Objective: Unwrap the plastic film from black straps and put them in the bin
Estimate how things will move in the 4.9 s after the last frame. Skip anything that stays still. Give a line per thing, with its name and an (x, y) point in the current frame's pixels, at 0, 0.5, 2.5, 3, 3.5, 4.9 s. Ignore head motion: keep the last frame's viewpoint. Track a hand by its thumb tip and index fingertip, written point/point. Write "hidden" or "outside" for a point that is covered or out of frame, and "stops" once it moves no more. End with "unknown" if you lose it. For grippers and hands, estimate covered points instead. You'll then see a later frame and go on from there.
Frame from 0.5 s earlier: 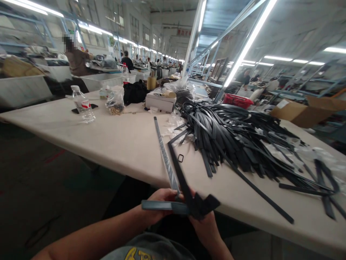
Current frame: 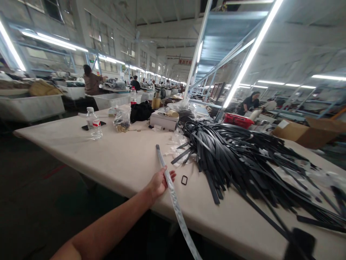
bunch of black straps: (235, 245) (268, 250) hidden hidden hidden (235, 206)
black strap in clear plastic film: (174, 199) (187, 208) hidden hidden hidden hidden
left hand: (166, 167)/(171, 169) (195, 201)/(199, 204) outside/(195, 245) outside outside (181, 171)/(181, 172)

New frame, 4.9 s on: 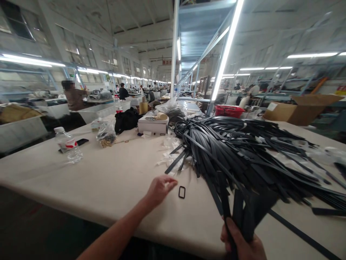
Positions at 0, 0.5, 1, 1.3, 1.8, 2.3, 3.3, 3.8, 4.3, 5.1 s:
bunch of black straps: (243, 220) (237, 218) (234, 213) (196, 224) (180, 209) (191, 207) outside hidden hidden outside
clear plastic film sleeve: hidden (167, 161) (164, 212) (157, 232) (163, 241) (174, 240) (186, 215) (190, 217) (190, 213) (188, 208)
left hand: (176, 183)/(176, 184) (162, 167)/(163, 168) (154, 227)/(154, 233) (150, 234)/(153, 239) (166, 250)/(167, 245) (182, 230)/(185, 237) (196, 235)/(194, 241) (200, 232)/(200, 236) (200, 229)/(198, 233) (200, 230)/(200, 233)
right hand: (224, 219)/(221, 234) (222, 215)/(221, 228) (222, 217)/(219, 226) (186, 228)/(177, 228) (168, 215)/(170, 219) (178, 217)/(177, 221) outside unknown

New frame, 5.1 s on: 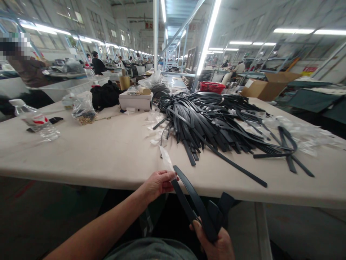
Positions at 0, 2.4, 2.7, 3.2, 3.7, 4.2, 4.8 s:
bunch of black straps: (208, 220) (114, 209) (91, 222) (92, 207) (103, 204) stops
clear plastic film sleeve: (167, 162) outside (18, 238) (66, 219) (63, 212) (58, 221) (81, 209)
left hand: (175, 173)/(175, 176) (53, 221)/(59, 214) (72, 233)/(83, 229) (71, 217)/(81, 216) (72, 208)/(80, 207) (80, 207)/(88, 206) (83, 203)/(92, 203)
right hand: (193, 221)/(192, 228) (112, 228)/(123, 235) (94, 229)/(105, 235) (84, 221)/(101, 226) (92, 216)/(107, 224) (95, 213)/(110, 220) (94, 210)/(108, 218)

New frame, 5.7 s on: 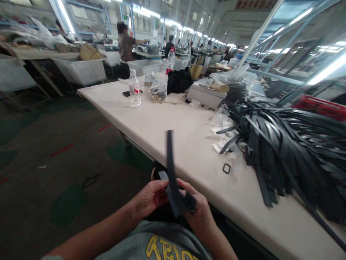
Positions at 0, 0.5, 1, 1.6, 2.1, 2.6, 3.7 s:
bunch of black straps: (181, 199) (238, 211) (292, 229) outside (285, 226) outside hidden
clear plastic film sleeve: (167, 184) (175, 190) (168, 170) (238, 224) (245, 240) outside hidden
left hand: (170, 182)/(173, 185) (156, 171)/(161, 169) (172, 166)/(177, 164) (222, 230)/(218, 238) (258, 234)/(247, 233) outside (241, 239)/(229, 237)
right hand: (178, 200)/(171, 193) (209, 214)/(203, 213) (264, 218)/(239, 207) (316, 228)/(289, 214) (270, 218)/(252, 203) outside unknown

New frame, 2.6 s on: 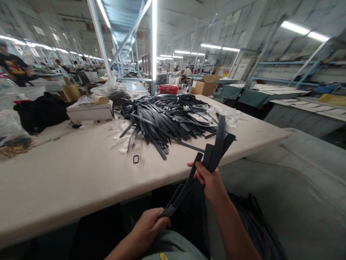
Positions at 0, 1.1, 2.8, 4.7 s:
bunch of black straps: (210, 162) (318, 181) (270, 238) (179, 169)
clear plastic film sleeve: (176, 201) (236, 199) hidden hidden
left hand: (168, 219)/(167, 232) (159, 196)/(161, 200) (161, 214)/(163, 213) (145, 161)/(147, 164)
right hand: (197, 162)/(191, 166) (284, 172)/(275, 171) (259, 219)/(252, 223) (172, 171)/(167, 177)

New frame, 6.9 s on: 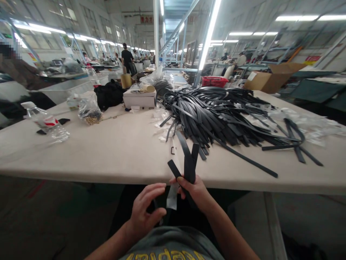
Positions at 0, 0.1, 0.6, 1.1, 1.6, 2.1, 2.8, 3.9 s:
bunch of black straps: (188, 172) (191, 171) (206, 172) (183, 180) (154, 194) (151, 197) (150, 190) (163, 185)
clear plastic film sleeve: (172, 195) (175, 196) (101, 212) (7, 231) (124, 189) (125, 189) (125, 189) (119, 189)
left hand: (166, 205)/(169, 192) (168, 196)/(172, 190) unknown
right hand: (177, 177)/(172, 182) (180, 177)/(175, 181) (195, 172)/(186, 177) (174, 181)/(170, 194) (143, 205)/(149, 224) (144, 206)/(150, 217) (145, 199)/(151, 211) (152, 196)/(162, 207)

